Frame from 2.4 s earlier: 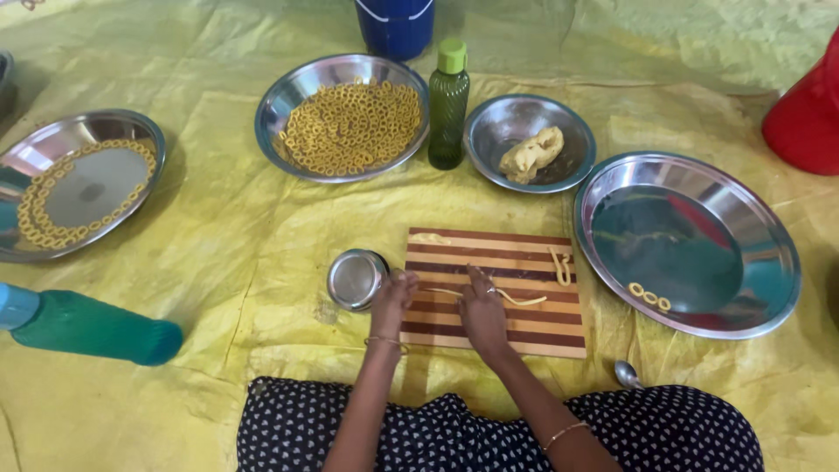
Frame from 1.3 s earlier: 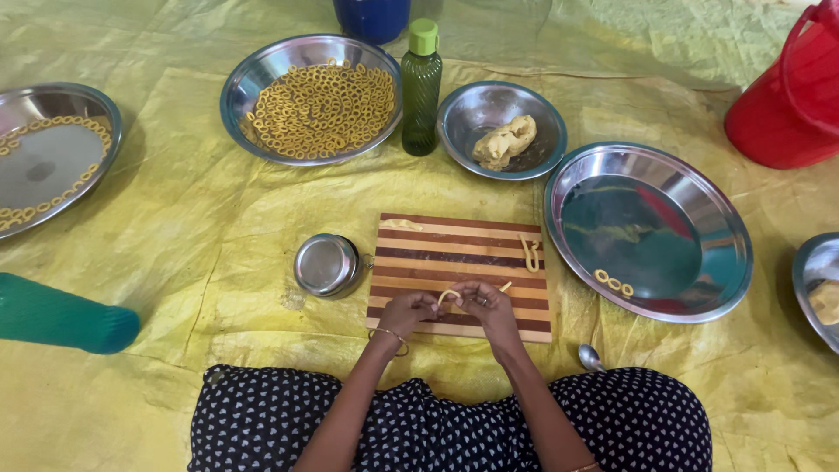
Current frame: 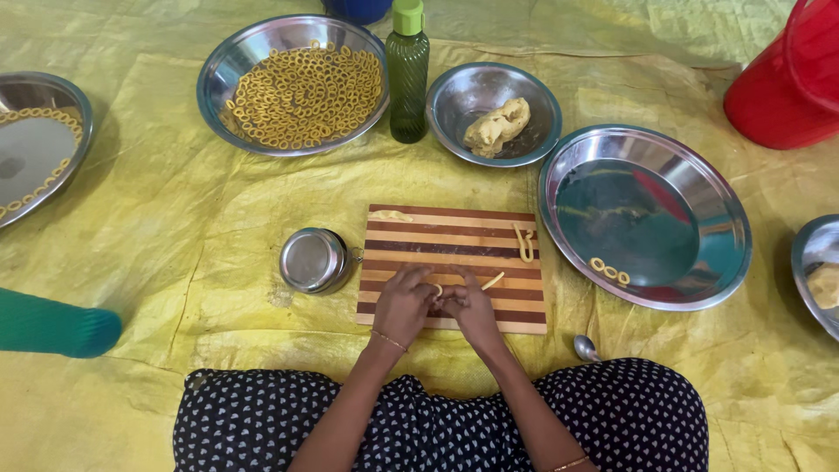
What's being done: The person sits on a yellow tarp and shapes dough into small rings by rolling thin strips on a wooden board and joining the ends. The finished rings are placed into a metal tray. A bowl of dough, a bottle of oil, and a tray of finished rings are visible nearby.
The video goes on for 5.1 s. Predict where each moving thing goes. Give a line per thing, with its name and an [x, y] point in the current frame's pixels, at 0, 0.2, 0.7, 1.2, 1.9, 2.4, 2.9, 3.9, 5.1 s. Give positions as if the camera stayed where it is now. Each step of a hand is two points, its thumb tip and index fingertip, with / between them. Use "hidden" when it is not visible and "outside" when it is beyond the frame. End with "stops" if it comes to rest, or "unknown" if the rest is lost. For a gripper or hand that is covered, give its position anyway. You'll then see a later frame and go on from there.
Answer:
small dough ring: [437, 290] [438, 290] [439, 291] [429, 286] [414, 280] [414, 278] [414, 280] [413, 281] [604, 232]
left hand: [431, 296]/[433, 292] [429, 297]/[436, 291] [429, 300]/[437, 294] [427, 301]/[425, 294] [412, 278]/[414, 271] [412, 282]/[416, 276] [412, 277]/[417, 282] [416, 281]/[419, 284] [360, 259]/[363, 257]
right hand: [440, 302]/[452, 266] [443, 303]/[456, 264] [445, 301]/[461, 262] [446, 301]/[462, 260] [441, 307]/[437, 268] [441, 308]/[437, 268] [441, 307]/[437, 265] [441, 307]/[438, 265] [620, 222]/[610, 214]

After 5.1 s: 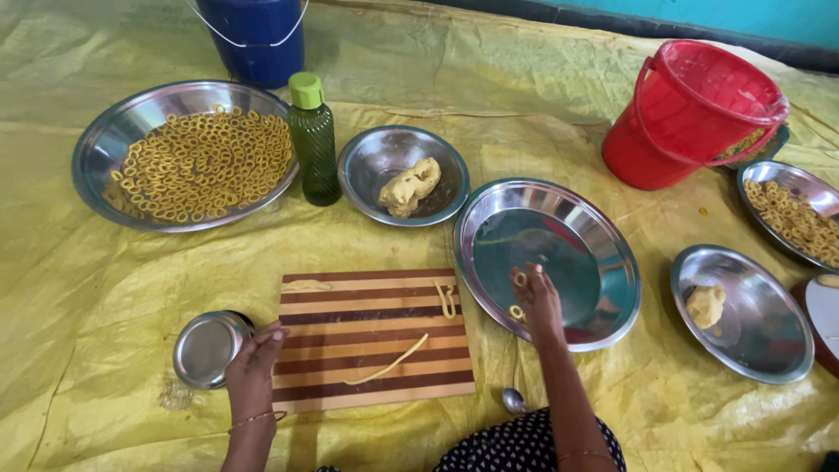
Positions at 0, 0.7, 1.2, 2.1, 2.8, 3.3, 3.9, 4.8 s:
thin dough strip: [391, 366] [391, 366] [391, 368] [381, 376] [369, 375] [372, 381] [375, 388] [376, 393]
small dough ring: [520, 279] [504, 297] stops
left hand: [279, 335]/[282, 331] [281, 332]/[283, 325] [289, 333]/[292, 328] [366, 374]/[372, 372] [353, 356]/[359, 348] [369, 362]/[367, 351] [366, 365]/[371, 351] [362, 368]/[362, 361]
right hand: [533, 270]/[524, 261] [514, 274]/[519, 264] [386, 379]/[377, 362] [392, 365]/[390, 358] [381, 379]/[374, 372] stops

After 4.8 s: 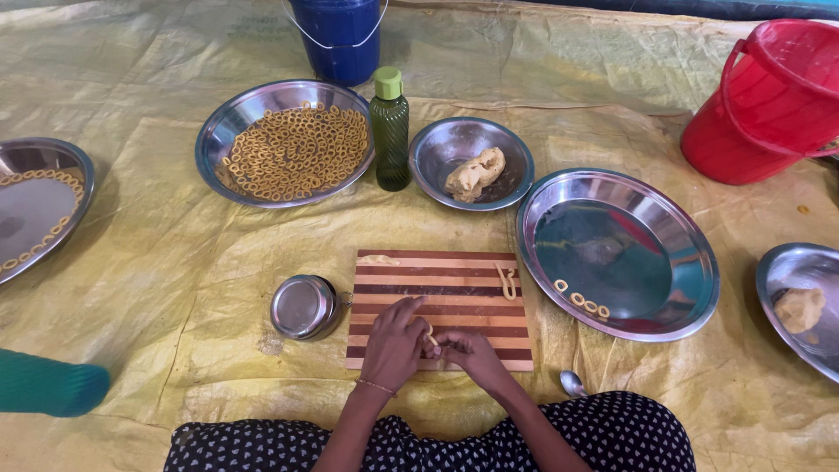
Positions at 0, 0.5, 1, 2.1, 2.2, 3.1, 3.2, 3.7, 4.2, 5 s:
small dough ring: [429, 332] [410, 328] [413, 326] [413, 330] [414, 330] [414, 336] [415, 335] [437, 335] [577, 281] [552, 277]
left hand: [420, 338]/[420, 332] [404, 325]/[409, 321] [412, 329]/[414, 327] [414, 329]/[417, 327] [413, 328]/[417, 328] [415, 341]/[410, 337] [414, 339]/[410, 335] [417, 330]/[423, 323] [377, 312]/[380, 305] [382, 313]/[385, 305]
right hand: [439, 351]/[430, 350] [442, 347]/[445, 312] [445, 349]/[444, 318] [447, 348]/[444, 318] [446, 348]/[444, 318] [434, 354]/[425, 332] [435, 354]/[424, 334] [448, 344]/[436, 323] [591, 287]/[590, 269] [566, 283]/[560, 254]

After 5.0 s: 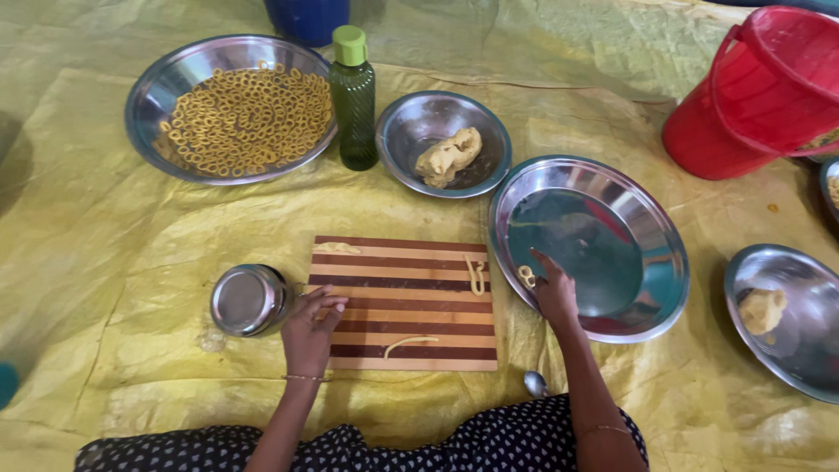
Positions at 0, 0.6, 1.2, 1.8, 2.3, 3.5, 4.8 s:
thin dough strip: [409, 341] [396, 356] [404, 360] [389, 360] [393, 352] [377, 304] [395, 322]
left hand: [340, 307]/[343, 298] [358, 319]/[361, 311] [394, 357]/[398, 354] [386, 338]/[390, 331] [368, 345]/[370, 341] [353, 338]/[342, 312] [357, 338]/[335, 302]
right hand: [538, 278]/[535, 247] [410, 350]/[414, 344] [424, 348]/[415, 340] [412, 356]/[406, 346] [423, 345]/[415, 331] [368, 256]/[386, 220] [357, 273]/[379, 239]

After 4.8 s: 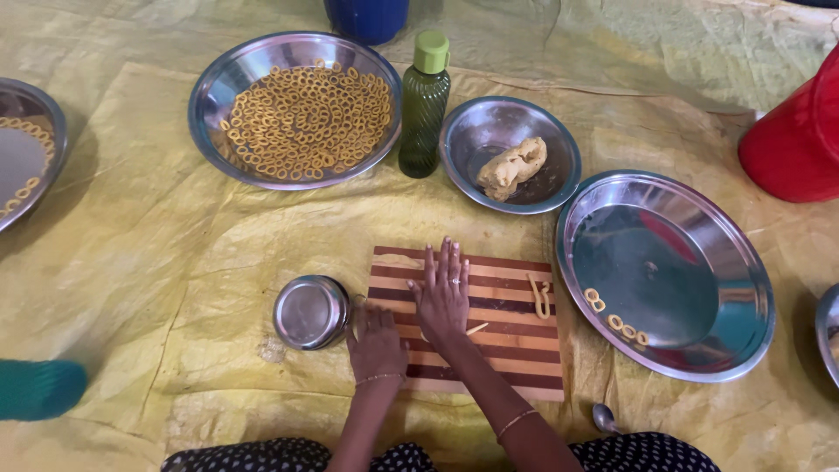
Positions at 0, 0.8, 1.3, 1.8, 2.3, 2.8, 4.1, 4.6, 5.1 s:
thin dough strip: [455, 336] [451, 371] [450, 364] [441, 363] [469, 343] stops
left hand: [406, 345]/[385, 308] [413, 338]/[403, 321] [428, 346]/[431, 344] [435, 339]/[438, 332] [432, 338]/[436, 338] [436, 339]/[440, 336] [438, 337]/[438, 328] [440, 339]/[442, 328] [439, 339]/[439, 337]
right hand: [409, 280]/[432, 245] [456, 321]/[477, 282] [458, 371]/[460, 363] [452, 359]/[453, 355] [462, 329]/[457, 320] [465, 328]/[461, 319] [452, 342]/[449, 332] [449, 339]/[455, 335] [449, 347]/[456, 333]

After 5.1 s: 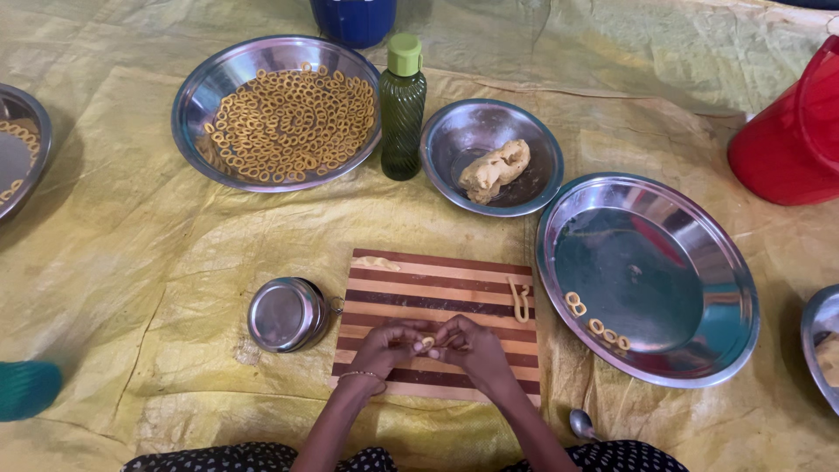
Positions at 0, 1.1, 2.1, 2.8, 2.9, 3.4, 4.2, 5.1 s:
small dough ring: [427, 342] [429, 349] [425, 342] [425, 342] [425, 342] [430, 338] [642, 338] [635, 337]
left hand: [423, 347]/[424, 345] [424, 352]/[425, 345] [421, 347]/[422, 341] [419, 344]/[422, 338] [420, 344]/[422, 338] [419, 342]/[422, 336] [397, 331]/[400, 323] [399, 329]/[401, 323]
right hand: [432, 355]/[440, 342] [436, 348]/[437, 342] [442, 346]/[434, 333] [440, 346]/[436, 339] [438, 346]/[435, 339] [442, 340]/[439, 333] [652, 337]/[658, 334] [653, 336]/[644, 328]

